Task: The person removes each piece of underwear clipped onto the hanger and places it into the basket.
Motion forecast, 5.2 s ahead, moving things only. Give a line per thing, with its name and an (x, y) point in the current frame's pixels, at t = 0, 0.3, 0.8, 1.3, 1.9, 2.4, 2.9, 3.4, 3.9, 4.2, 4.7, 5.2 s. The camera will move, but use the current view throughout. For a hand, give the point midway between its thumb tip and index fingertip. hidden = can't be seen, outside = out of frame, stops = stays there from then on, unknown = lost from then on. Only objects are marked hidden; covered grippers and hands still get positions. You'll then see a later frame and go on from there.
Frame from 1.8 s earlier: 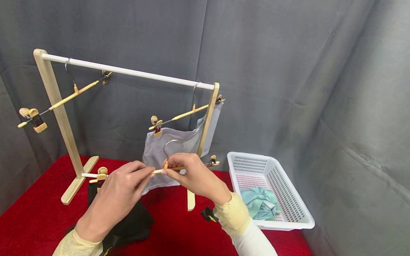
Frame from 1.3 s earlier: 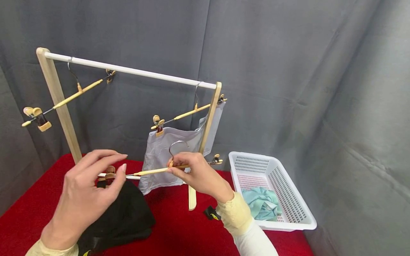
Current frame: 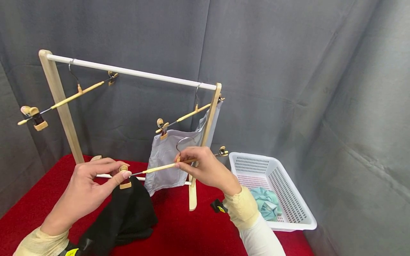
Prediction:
black underwear: (125, 215) (127, 214) (132, 230) (132, 230) (132, 230) (132, 230) (132, 230) (132, 230) (123, 238) (118, 240) (115, 235) (118, 232)
wooden clip hanger: (177, 164) (177, 164) (179, 163) (179, 164) (172, 167) (169, 167) (165, 163) (160, 160) (159, 160) (158, 161) (152, 160) (150, 159)
left hand: (133, 169) (135, 168) (136, 168) (141, 163) (165, 172) (164, 171) (159, 169) (155, 166) (153, 167) (152, 168) (147, 165) (145, 165)
right hand: (179, 165) (179, 164) (180, 164) (180, 165) (175, 169) (172, 168) (179, 167) (159, 214) (128, 234) (124, 236) (130, 223) (135, 216)

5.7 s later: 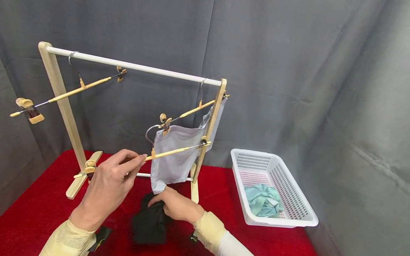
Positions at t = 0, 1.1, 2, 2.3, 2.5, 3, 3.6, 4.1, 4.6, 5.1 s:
black underwear: (150, 222) (205, 189) (249, 169) (258, 173) (261, 180) (264, 200) (263, 203) (263, 203) (267, 202) (267, 202)
wooden clip hanger: (154, 156) (153, 155) (150, 155) (150, 155) (150, 155) (151, 156) (149, 157) (130, 155) (80, 141) (70, 108)
left hand: (149, 161) (149, 160) (146, 161) (146, 161) (146, 162) (147, 162) (145, 162) (126, 164) (76, 145) (65, 113)
right hand: (160, 200) (209, 178) (253, 158) (260, 161) (263, 167) (261, 184) (262, 191) (261, 191) (261, 172) (246, 111)

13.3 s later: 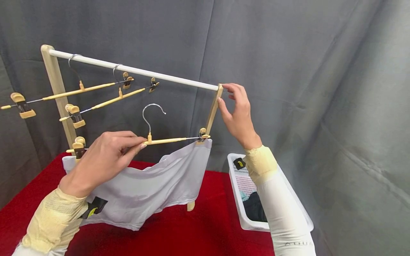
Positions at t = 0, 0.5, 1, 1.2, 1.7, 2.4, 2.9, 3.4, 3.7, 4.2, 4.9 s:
light gray underwear: (146, 190) (146, 193) (145, 199) (144, 196) (143, 200) (117, 211) (112, 219) (114, 223) (117, 222) (121, 223) (119, 220)
wooden clip hanger: (150, 142) (148, 146) (149, 152) (148, 151) (150, 152) (152, 150) (153, 150) (157, 152) (161, 153) (166, 154) (167, 156)
left hand: (151, 146) (149, 149) (150, 154) (149, 154) (150, 155) (151, 153) (152, 153) (157, 156) (161, 156) (165, 157) (158, 158)
right hand: (220, 95) (202, 135) (203, 145) (202, 145) (202, 147) (202, 145) (201, 144) (200, 141) (186, 148) (174, 156) (174, 158)

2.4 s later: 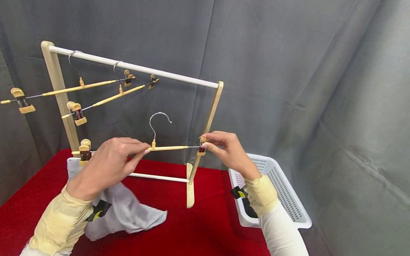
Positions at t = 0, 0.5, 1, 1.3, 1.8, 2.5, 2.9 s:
light gray underwear: (120, 208) (116, 215) (118, 218) (121, 218) (124, 219) (122, 215) (117, 209)
wooden clip hanger: (154, 148) (155, 148) (158, 150) (162, 150) (168, 151) (168, 153) (174, 153)
left hand: (153, 151) (154, 151) (158, 153) (162, 154) (167, 155) (160, 156) (138, 152)
right hand: (203, 143) (202, 142) (201, 139) (187, 146) (175, 154) (176, 155) (181, 154)

